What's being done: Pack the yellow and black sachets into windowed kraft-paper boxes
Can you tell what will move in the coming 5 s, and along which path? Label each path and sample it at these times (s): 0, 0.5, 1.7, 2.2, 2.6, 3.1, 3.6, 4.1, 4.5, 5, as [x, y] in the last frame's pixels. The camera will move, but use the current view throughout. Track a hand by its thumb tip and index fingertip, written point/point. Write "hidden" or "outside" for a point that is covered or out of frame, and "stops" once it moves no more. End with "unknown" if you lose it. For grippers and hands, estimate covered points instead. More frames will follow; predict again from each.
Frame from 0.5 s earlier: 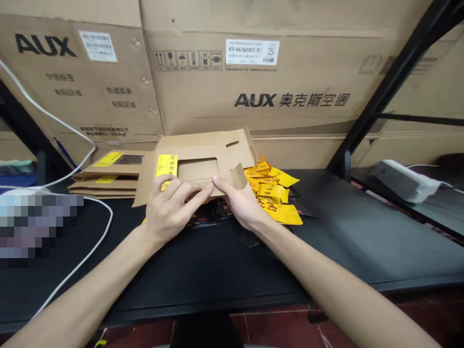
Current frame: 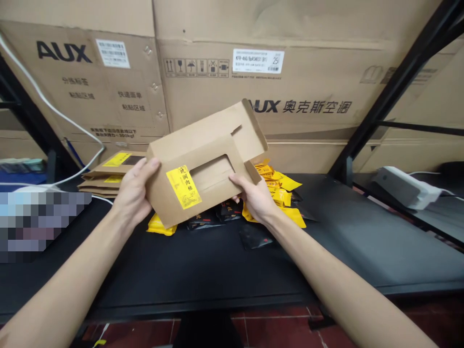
windowed kraft-paper box: [204, 166] [201, 168] [205, 173] [202, 160] [196, 160] [211, 173] [205, 170] [208, 167] [206, 166] [209, 160]
left hand: [161, 157]/[162, 155] [174, 170]/[168, 159] [176, 166]/[171, 157] [178, 167]/[183, 170] [175, 168]/[171, 147] [192, 184]/[192, 163] [189, 181]/[187, 161] [193, 200]/[193, 163] [195, 195]/[188, 163] [194, 193]/[185, 171]
right hand: [229, 172]/[232, 174] [226, 172]/[229, 175] [240, 161]/[232, 165] [228, 170]/[230, 162] [220, 191]/[222, 155] [232, 180]/[231, 155] [219, 192]/[221, 180] [225, 188]/[227, 185] [225, 187]/[221, 183] [224, 187]/[223, 170]

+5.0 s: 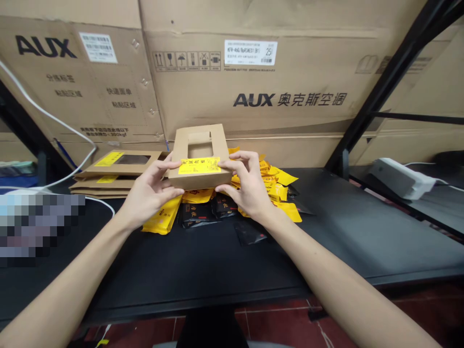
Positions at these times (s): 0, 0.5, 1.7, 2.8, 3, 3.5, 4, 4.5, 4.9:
windowed kraft-paper box: [200, 157] [174, 143] [143, 149] [155, 212] [160, 209] [171, 208] [174, 209] [166, 217] [169, 210]
yellow sachet: hidden hidden [251, 169] [241, 166] [248, 157] [210, 75] [172, 151] [185, 225] [178, 237]
left hand: [187, 191]/[178, 169] [177, 181]/[158, 157] [149, 162]/[137, 154] [158, 244]/[133, 227] [159, 244]/[136, 223] [162, 244]/[142, 219] stops
right hand: [219, 184]/[217, 166] [216, 185]/[208, 191] [246, 163]/[243, 166] [246, 170]/[240, 164] [247, 155]/[257, 154] [144, 117]/outside [110, 157]/[97, 111] [137, 208]/[139, 215] [114, 229]/[128, 223]

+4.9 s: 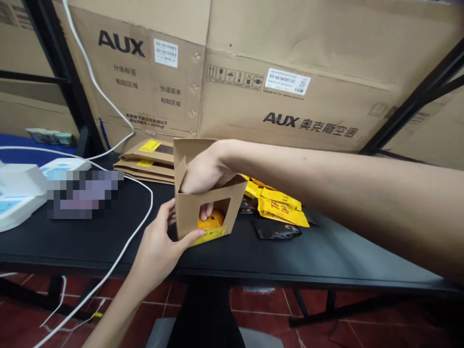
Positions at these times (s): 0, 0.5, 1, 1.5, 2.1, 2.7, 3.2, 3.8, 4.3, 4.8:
windowed kraft-paper box: [208, 198] [212, 200] [204, 198] [192, 197] [193, 197] [201, 200] [205, 201] [211, 200] [210, 198] [208, 197]
yellow sachet: hidden hidden [268, 177] [274, 183] [283, 164] [232, 179] [218, 212] [217, 220] [216, 226] [216, 231]
left hand: [202, 224]/[183, 203] [204, 226]/[185, 205] [201, 226]/[183, 206] [198, 228]/[176, 216] [197, 226]/[175, 213] [199, 223]/[182, 209] [200, 223]/[185, 206] stops
right hand: [179, 204]/[195, 201] [179, 143]/[186, 162] [266, 172]/[262, 173] [274, 185]/[272, 178] [286, 175]/[291, 158] [266, 163]/[250, 181] [204, 191]/[213, 197] [196, 186]/[207, 203] unknown

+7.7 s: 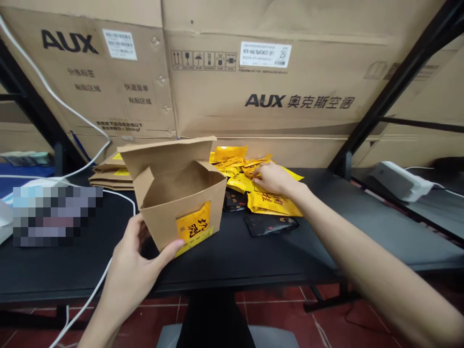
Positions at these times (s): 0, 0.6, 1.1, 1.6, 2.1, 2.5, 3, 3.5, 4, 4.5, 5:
windowed kraft-paper box: [179, 201] [174, 201] [175, 202] [180, 201] [182, 200] [184, 200] [183, 201] [182, 201] [188, 205] [191, 203] [187, 203]
yellow sachet: [255, 171] [264, 160] [263, 162] [261, 164] [262, 165] [262, 165] [262, 165] [265, 154] [175, 166] [203, 222] [199, 223]
left hand: [180, 236]/[158, 215] [178, 233]/[156, 214] [178, 234]/[157, 213] [179, 235]/[162, 213] [180, 234]/[163, 214] stops
right hand: [256, 178]/[254, 181] [274, 161]/[282, 142] [272, 161]/[273, 151] [267, 166]/[269, 154] [266, 166]/[268, 159] [267, 165]/[269, 159] [267, 165]/[269, 159] [274, 151]/[276, 147] [187, 151]/[183, 156] [166, 232]/[166, 219] [114, 211]/[133, 209]

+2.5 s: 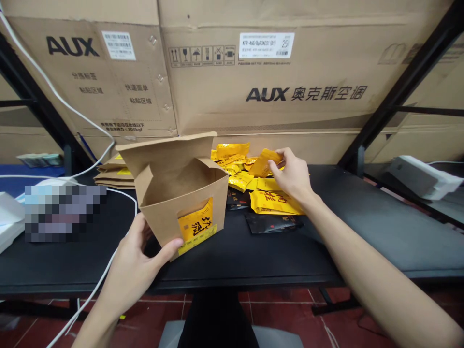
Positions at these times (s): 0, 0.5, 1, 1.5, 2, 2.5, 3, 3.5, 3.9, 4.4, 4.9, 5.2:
windowed kraft-paper box: [182, 198] [181, 199] [180, 199] [186, 203] [189, 201] [185, 202] [171, 201] [161, 200] [162, 199] [163, 199] stops
yellow sachet: [265, 162] [265, 162] [268, 151] [166, 163] [196, 222] [194, 222] [187, 220] stops
yellow sachet: hidden hidden hidden hidden hidden hidden hidden [242, 154] [265, 149] [268, 151] [268, 159] [265, 162]
left hand: [177, 233]/[163, 215] [177, 233]/[164, 214] [178, 233]/[163, 216] [181, 232]/[164, 212] [181, 233]/[167, 214] [180, 233]/[164, 214] [167, 229]/[149, 213] [167, 230]/[147, 216] [170, 231]/[149, 212] stops
right hand: [269, 162]/[272, 156] [269, 162]/[271, 156] [275, 147]/[277, 142] [176, 147]/[173, 153] [160, 230]/[159, 217] [108, 209]/[127, 206] [228, 141]/[221, 143] [250, 161]/[248, 157] [265, 154]/[268, 141] [263, 158]/[261, 147] [265, 155]/[265, 155] [266, 154]/[267, 151]

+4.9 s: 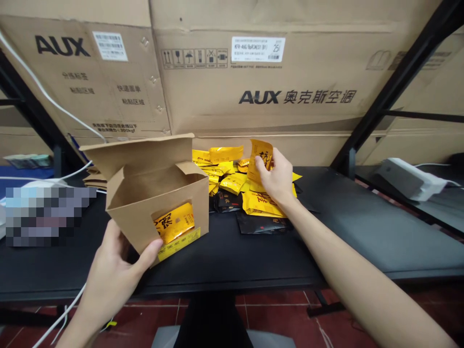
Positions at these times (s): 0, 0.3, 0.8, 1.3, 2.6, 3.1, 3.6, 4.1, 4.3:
windowed kraft-paper box: [155, 201] [157, 202] [156, 202] [160, 201] [171, 202] [174, 205] [175, 203] [179, 201] [180, 202]
yellow sachet: [260, 160] [257, 164] [257, 165] [259, 165] [151, 164] [154, 185] [163, 187] [174, 215] [177, 216]
left hand: [160, 233]/[140, 215] [159, 234]/[139, 216] [160, 234]/[140, 215] [162, 234]/[142, 217] [166, 233]/[150, 214] stops
right hand: [257, 156]/[258, 157] [258, 156]/[259, 153] [260, 157]/[260, 155] [259, 158]/[260, 157] [168, 153]/[155, 141] [169, 176]/[152, 173] [167, 171]/[156, 176] [155, 195]/[173, 205] [160, 204]/[167, 216]

